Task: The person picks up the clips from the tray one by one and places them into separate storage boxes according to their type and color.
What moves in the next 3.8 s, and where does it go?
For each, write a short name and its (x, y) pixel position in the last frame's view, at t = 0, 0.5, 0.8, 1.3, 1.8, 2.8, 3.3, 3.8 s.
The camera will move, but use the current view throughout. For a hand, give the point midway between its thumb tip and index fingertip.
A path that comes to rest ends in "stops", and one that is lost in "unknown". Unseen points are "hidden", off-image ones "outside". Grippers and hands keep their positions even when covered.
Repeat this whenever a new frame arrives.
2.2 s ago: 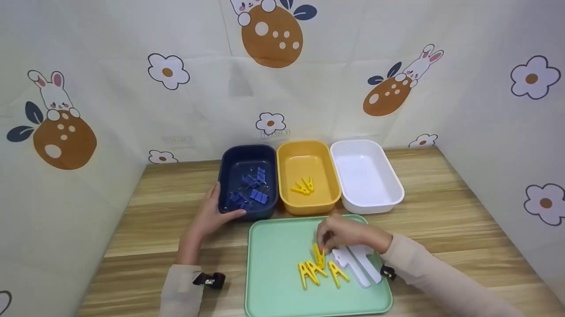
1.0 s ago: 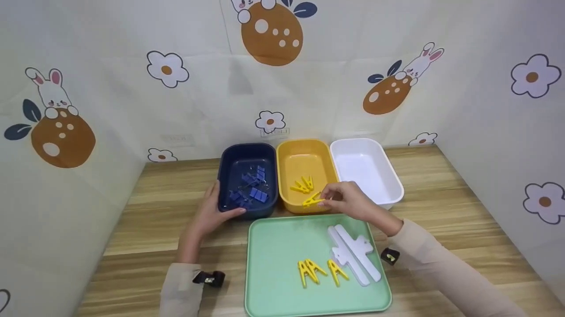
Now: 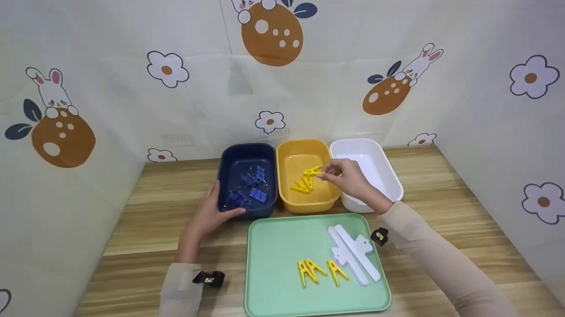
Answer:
yellow clothespin: (313, 172) (310, 161) (310, 158) (323, 183) stops
right hand: (317, 178) (314, 168) (313, 165) (314, 167) (318, 181) (331, 224) (328, 255) (331, 273)

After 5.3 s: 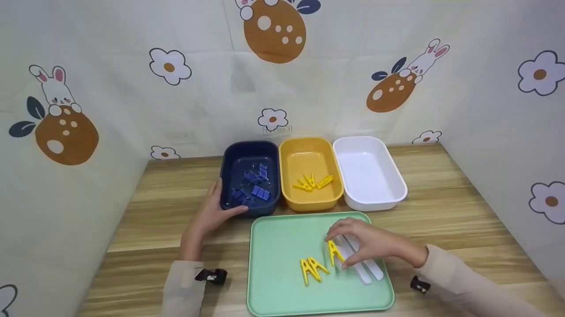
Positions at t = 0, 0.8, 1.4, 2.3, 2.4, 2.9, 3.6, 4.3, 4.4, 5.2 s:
yellow clothespin: (335, 252) (328, 225) (326, 203) (320, 174) (320, 172) (320, 165) (317, 161) (317, 197) stops
right hand: (330, 257) (323, 231) (321, 208) (317, 180) (317, 178) (317, 171) (313, 166) (313, 175) (312, 179) (313, 208)

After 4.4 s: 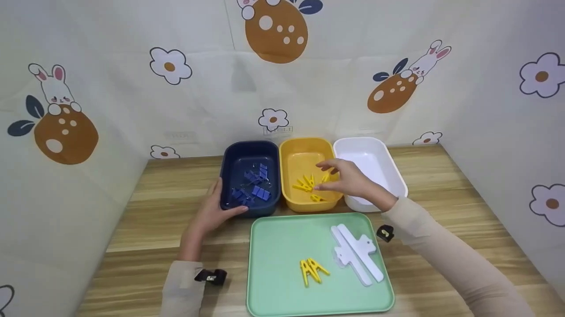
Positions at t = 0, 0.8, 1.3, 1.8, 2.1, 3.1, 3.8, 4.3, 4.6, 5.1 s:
yellow clothespin: (318, 267) (318, 267) (318, 267) (318, 267) (318, 267) (315, 258) (314, 241) (312, 221) (312, 208) (314, 189)
right hand: (313, 179) (313, 209) (313, 229) (313, 255) (315, 266) (313, 264) (310, 246) (308, 225) (309, 213) (311, 195)

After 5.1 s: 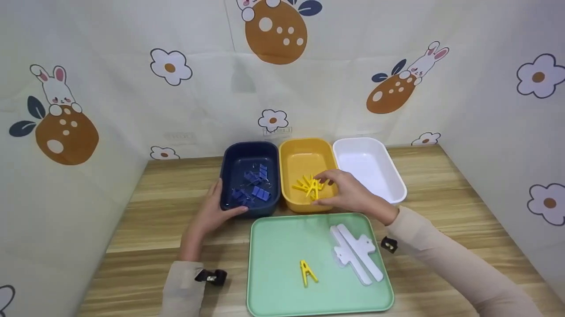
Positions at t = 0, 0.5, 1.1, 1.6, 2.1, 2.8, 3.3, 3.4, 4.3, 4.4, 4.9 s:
yellow clothespin: (313, 189) (312, 176) (310, 165) (308, 162) (304, 197) stops
right hand: (311, 195) (310, 181) (308, 170) (307, 167) (307, 169) (309, 193) (307, 223) (307, 230) (306, 271) (306, 273) (305, 276)

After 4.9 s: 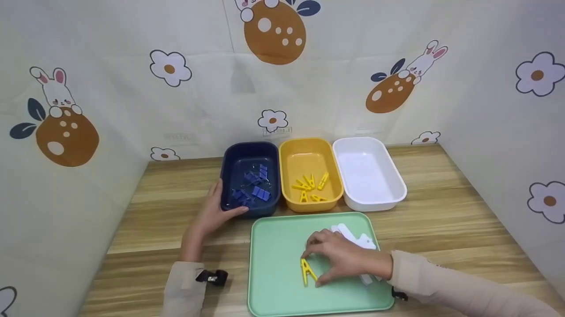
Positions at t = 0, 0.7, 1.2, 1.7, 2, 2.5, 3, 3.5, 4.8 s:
yellow clothespin: (307, 270) (305, 261) (305, 243) (304, 228) (304, 217) (306, 199) (308, 185) (309, 178) (308, 161)
right hand: (305, 276) (304, 267) (303, 249) (302, 234) (302, 223) (305, 206) (307, 190) (310, 182) (308, 166)

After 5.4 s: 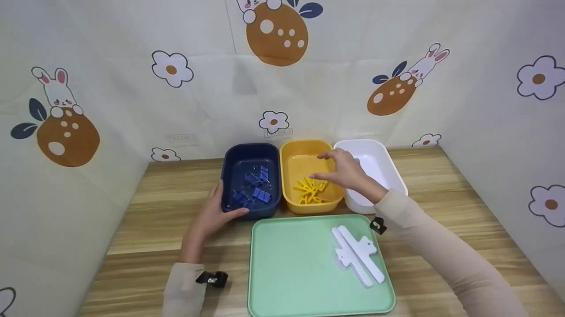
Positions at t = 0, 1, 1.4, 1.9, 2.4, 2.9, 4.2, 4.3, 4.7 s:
long white bag clip: (362, 253) (362, 253) (362, 253) (362, 253) (362, 253) (362, 252) (362, 242) (362, 239) (365, 226)
right hand: (311, 169) (325, 193) (332, 204) (344, 221) (355, 237) (360, 250) (361, 242) (361, 240) (364, 227)

